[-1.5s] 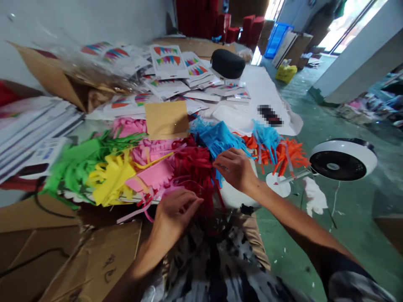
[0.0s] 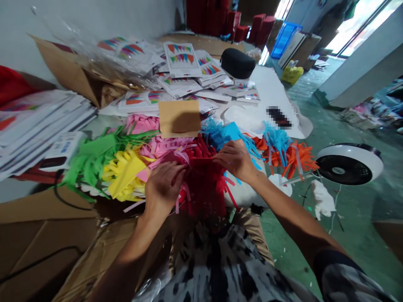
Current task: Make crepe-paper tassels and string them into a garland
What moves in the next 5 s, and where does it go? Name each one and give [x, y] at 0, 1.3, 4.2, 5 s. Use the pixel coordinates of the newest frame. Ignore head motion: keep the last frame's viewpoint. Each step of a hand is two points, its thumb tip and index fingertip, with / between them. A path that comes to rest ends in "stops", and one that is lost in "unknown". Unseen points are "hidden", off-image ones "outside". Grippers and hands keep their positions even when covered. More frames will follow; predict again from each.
red fringed crepe-paper sheet: [203, 180] [212, 179] [207, 177] [204, 178]
left hand: [185, 171]/[187, 166] [205, 166]/[205, 165] [196, 164]/[197, 163] [191, 157]/[192, 154]
right hand: [213, 160]/[213, 161] [282, 178]/[280, 176] unknown

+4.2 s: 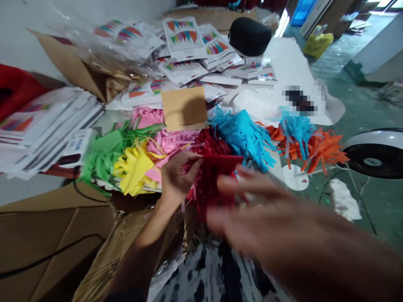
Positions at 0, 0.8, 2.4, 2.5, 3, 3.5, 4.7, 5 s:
red fringed crepe-paper sheet: [215, 174] [211, 176] hidden outside [386, 244] [357, 290] [318, 213] [269, 191]
left hand: [203, 161]/[204, 160] [196, 154]/[198, 150] [368, 246]/[366, 203] [396, 258]/[382, 207] [361, 220]/[346, 220] [369, 277]/[333, 254] [284, 230]/[271, 221] [251, 183]/[243, 153]

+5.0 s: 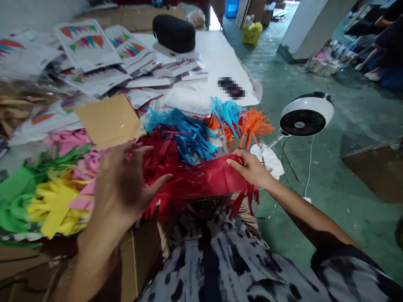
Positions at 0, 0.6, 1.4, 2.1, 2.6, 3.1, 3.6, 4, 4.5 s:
red fringed crepe-paper sheet: [208, 179] [223, 177] [218, 175] [223, 171] [223, 172] [221, 173] [224, 183] [220, 182] [218, 182]
left hand: [179, 179]/[163, 154] [221, 193]/[224, 182] [207, 177]/[204, 180] [215, 180]/[224, 172] [215, 187]/[224, 180] [205, 182]/[211, 182] [216, 199]/[223, 192] [209, 191]/[210, 190] [204, 183]/[200, 187]
right hand: [227, 160]/[235, 165] [230, 195]/[223, 178] [227, 172]/[231, 175] [230, 170]/[234, 169] [239, 191]/[228, 184] [238, 188]/[229, 182] [236, 194]/[231, 187] [234, 185]/[232, 184] [231, 179]/[236, 180]

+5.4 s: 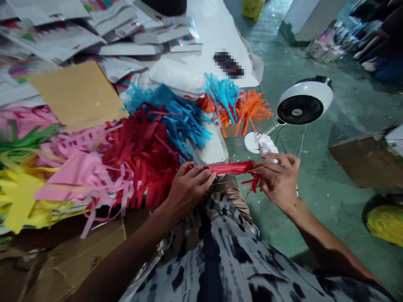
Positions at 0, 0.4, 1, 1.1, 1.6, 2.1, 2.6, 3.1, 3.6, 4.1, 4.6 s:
red fringed crepe-paper sheet: [228, 169] [206, 171] [217, 169] [216, 169] [213, 168] [212, 168] [209, 168] [215, 168] [211, 167] [210, 166] [214, 176]
left hand: [209, 180]/[217, 174] [185, 181]/[195, 179] [211, 176]/[214, 174] [209, 177]/[213, 173] [204, 172]/[202, 174] [201, 168]/[196, 171] [188, 177]/[198, 174] [208, 174]/[210, 171] [203, 167]/[199, 169] [199, 167]/[202, 162] [207, 191]/[215, 180]
right hand: [256, 172]/[246, 172] [229, 178]/[220, 173] [223, 172]/[222, 169] [221, 174]/[220, 169] [224, 167]/[226, 168] [223, 166]/[227, 166] [229, 173]/[221, 171] [225, 171]/[221, 169] [220, 165]/[222, 167] [225, 164]/[223, 162] [221, 182]/[214, 177]

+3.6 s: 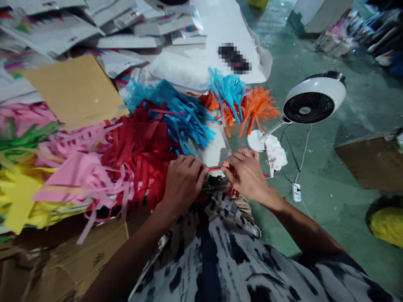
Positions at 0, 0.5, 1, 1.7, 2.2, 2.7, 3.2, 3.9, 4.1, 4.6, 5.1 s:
red fringed crepe-paper sheet: [214, 169] [213, 168] [217, 179] [212, 211] [211, 207] [187, 182] [188, 190] [181, 192] [153, 190] [159, 165] [158, 181]
left hand: [206, 169]/[202, 171] [201, 168]/[204, 163] [210, 194]/[218, 183] [220, 208]/[221, 209] [226, 188]/[219, 184] [183, 147]/[177, 153] [200, 157]/[195, 153] [201, 159]/[198, 156] [160, 149]/[163, 153] [162, 132]/[165, 137] [166, 155]/[170, 158]
right hand: [224, 167]/[226, 169] [229, 166]/[227, 164] [225, 185]/[217, 180] [230, 199]/[215, 202] [224, 172]/[215, 176] [210, 168]/[198, 165] [218, 157]/[211, 149] [200, 142]/[202, 147] [198, 75]/[196, 85] [190, 85]/[189, 84] [171, 101]/[175, 106]

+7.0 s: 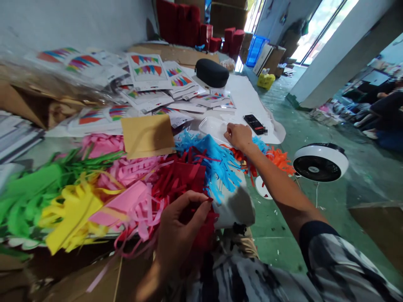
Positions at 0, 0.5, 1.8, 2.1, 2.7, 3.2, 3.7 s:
red fringed crepe-paper sheet: [203, 226] [212, 232] [226, 230] [232, 234] [241, 210] [260, 135] [249, 145]
left hand: [208, 203]/[209, 206] [217, 205]/[218, 208] [233, 218]/[231, 209] [235, 223]/[234, 228] [233, 228]/[233, 236] [214, 216]/[216, 213] [202, 204]/[207, 199]
right hand: [227, 133]/[227, 133] [228, 199]/[224, 201] [241, 212]/[239, 212] [250, 217]/[248, 223] [263, 176]/[251, 184] [261, 155]/[256, 143] [189, 171]/[194, 165]

